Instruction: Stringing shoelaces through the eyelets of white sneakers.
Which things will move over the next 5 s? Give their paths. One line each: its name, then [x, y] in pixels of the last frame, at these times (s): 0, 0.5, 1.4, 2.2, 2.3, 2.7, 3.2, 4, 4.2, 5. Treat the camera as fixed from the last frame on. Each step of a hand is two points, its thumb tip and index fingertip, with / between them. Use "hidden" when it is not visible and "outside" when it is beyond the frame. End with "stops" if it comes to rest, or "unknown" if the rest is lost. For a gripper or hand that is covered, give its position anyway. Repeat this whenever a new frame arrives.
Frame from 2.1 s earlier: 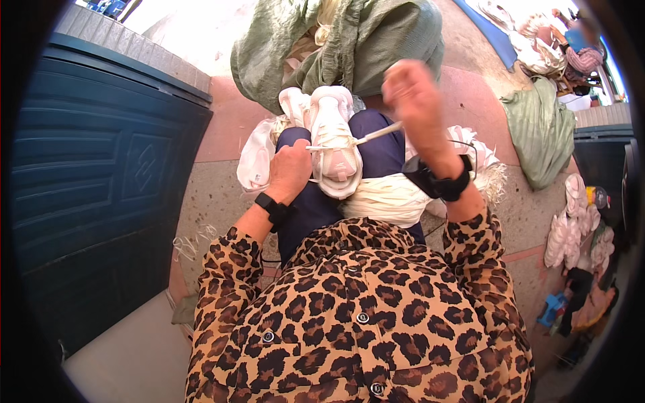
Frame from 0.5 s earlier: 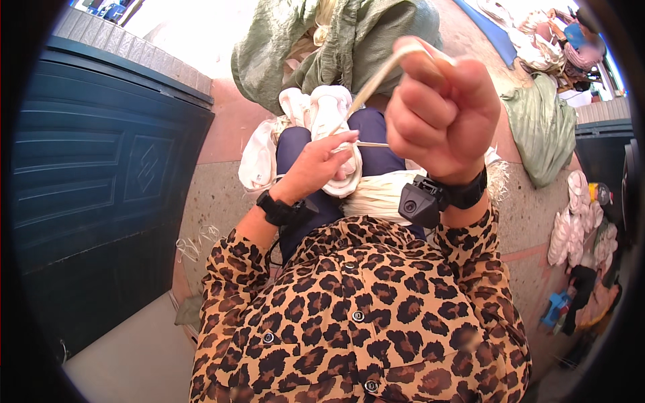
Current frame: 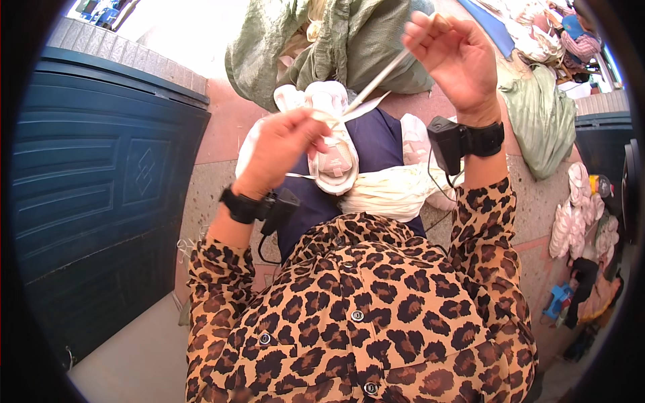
white and pink sneaker upper: [248, 149] [248, 149] [248, 149] [248, 149] [248, 149] [248, 149] [248, 149] [248, 149] [251, 147] [236, 158]
white shoelace: [361, 101] [333, 146] [327, 144] [327, 144] [327, 144] [328, 144] [328, 143] [326, 136] stops
left hand: [319, 122]/[327, 127] [277, 140]/[283, 143] [298, 157]/[298, 160] [299, 160]/[298, 161] [300, 160]/[299, 162] [311, 155]/[303, 158] [317, 165]/[317, 161] [298, 97]/[298, 96] [247, 125]/[248, 125] [220, 167]/[217, 172]
right hand: [456, 22]/[445, 26] [367, 145]/[366, 146] [351, 145]/[356, 143] [352, 147]/[358, 145] [351, 146]/[357, 145] [350, 149]/[356, 147] [349, 155]/[350, 153] [342, 105]/[345, 99] [378, 156]/[380, 157] [382, 175]/[382, 171]

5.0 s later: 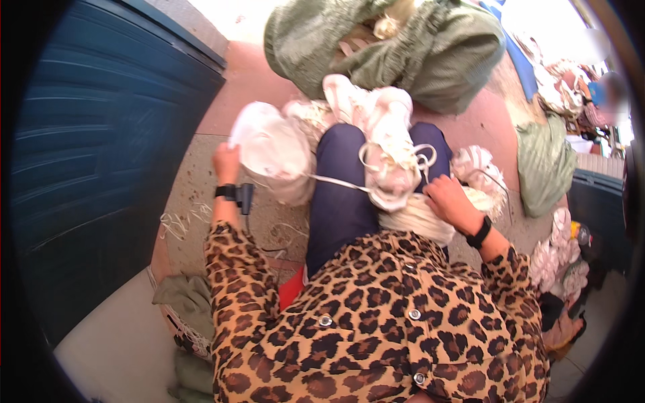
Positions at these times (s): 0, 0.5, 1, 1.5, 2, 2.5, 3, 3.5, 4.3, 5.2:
white and pink sneaker upper: [268, 143] [404, 159] [421, 163] [380, 178] [372, 170] [409, 159] [398, 163] [389, 154] [401, 155] [394, 155]
white shoelace: hidden hidden hidden [435, 166] [426, 181] [420, 190] [453, 161] [445, 191] [445, 193] [399, 144]
left hand: [239, 146]/[233, 151] [353, 135]/[346, 136] [395, 155]/[376, 148] [355, 140]/[360, 147] [317, 169]/[320, 167] [380, 217]/[394, 197] [380, 220]/[390, 210] [378, 208]/[389, 201] [407, 176]/[406, 185] [394, 146]/[387, 143]
right hand: [430, 199]/[430, 195] [439, 188]/[434, 183] [436, 185]/[435, 185] [400, 160]/[403, 170] [410, 154]/[404, 157] [438, 152]/[433, 155] [479, 164]/[463, 172] [405, 174]/[411, 161] [408, 187]/[398, 189] [410, 148]/[407, 150]

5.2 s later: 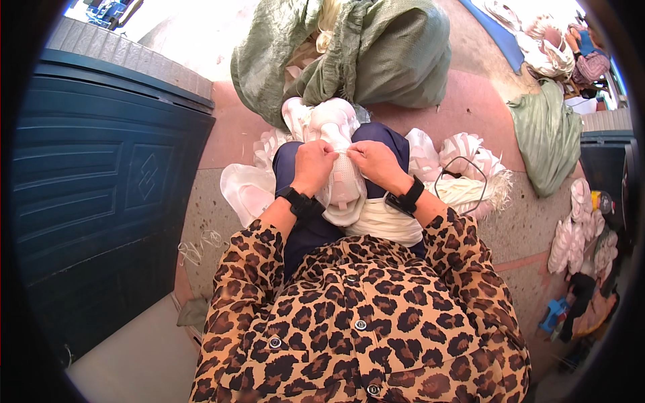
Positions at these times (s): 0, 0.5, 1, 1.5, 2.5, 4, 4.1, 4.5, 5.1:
white shoelace: [342, 151] [340, 151] [337, 150] [329, 149] [327, 152] [339, 147] stops
left hand: [337, 154]/[330, 153] [335, 153]/[328, 152] [335, 153]/[328, 152] [327, 158]/[319, 147] [73, 219]/[70, 218] [336, 149]/[336, 147] [331, 150]/[331, 146] [347, 158]/[337, 159] [321, 173]/[315, 176]
right hand: [351, 153]/[352, 156] [350, 151]/[352, 149] [350, 151]/[348, 149] [340, 151]/[336, 148] [485, 131]/[475, 120] [349, 151]/[350, 147] [348, 153]/[351, 149] [353, 156]/[355, 153] [340, 210]/[340, 204]

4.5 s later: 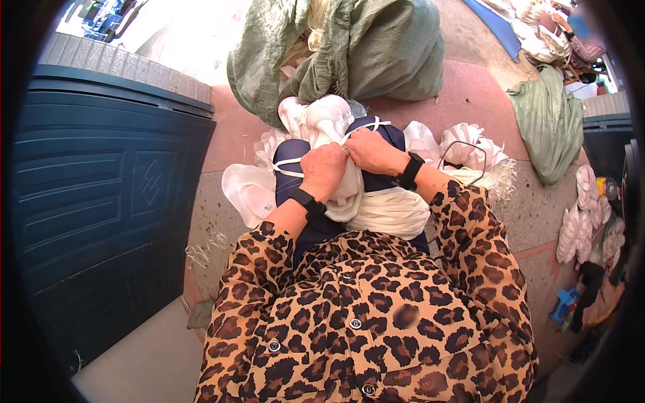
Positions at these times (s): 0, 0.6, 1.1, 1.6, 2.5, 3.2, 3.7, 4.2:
white shoelace: [345, 141] [339, 143] [323, 152] [330, 135] [315, 149] [319, 152] [327, 144] [343, 131]
left hand: [345, 154]/[335, 156] [318, 170]/[313, 174] [312, 162]/[311, 165] [313, 156]/[311, 155] [321, 163]/[319, 161] [320, 164]/[319, 161] [343, 174]/[344, 168] [339, 136]/[342, 138]
right hand: [351, 152]/[353, 149] [339, 206]/[339, 200] [344, 165]/[340, 161] [329, 167]/[331, 164] [324, 163]/[331, 164] [328, 166]/[330, 165] [364, 173]/[367, 180] [353, 133]/[344, 129]

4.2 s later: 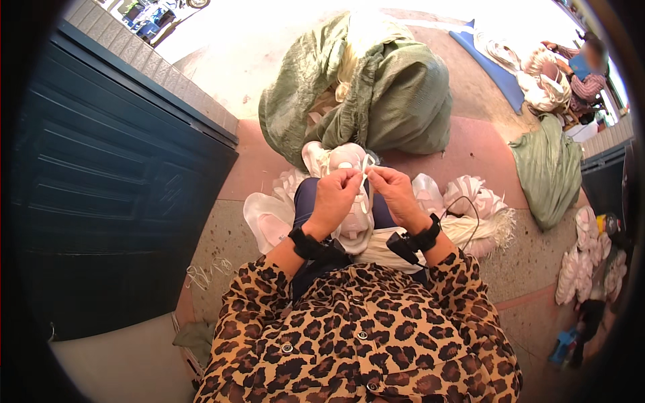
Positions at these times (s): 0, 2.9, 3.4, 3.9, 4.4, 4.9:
white shoelace: [364, 173] [397, 180] [380, 176] [372, 192] [383, 192] [360, 193]
left hand: [361, 177]/[362, 179] [340, 189]/[332, 190] [338, 185]/[338, 189] [347, 177]/[346, 181] [363, 181]/[357, 177] [358, 171]/[355, 175]
right hand: [372, 175]/[364, 172] [486, 14]/[466, 23] [350, 198]/[353, 196] [355, 224]/[360, 223] [353, 225]/[357, 223] [389, 195]/[385, 195]

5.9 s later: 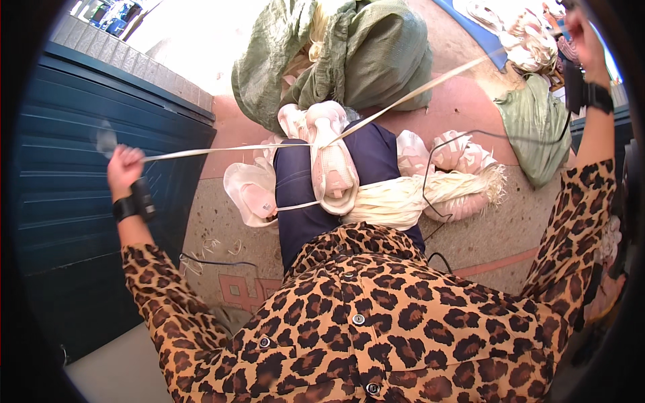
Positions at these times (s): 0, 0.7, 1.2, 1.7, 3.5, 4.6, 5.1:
white shoelace: [336, 140] [333, 147] [327, 147] [333, 147] [395, 125] [382, 124] [329, 145]
left hand: [122, 142]/[119, 157] [310, 159]/[310, 166] [306, 158]/[307, 157] [317, 163]/[315, 161] [318, 134]/[317, 125] [346, 138]/[348, 130] [119, 147]/[127, 146]

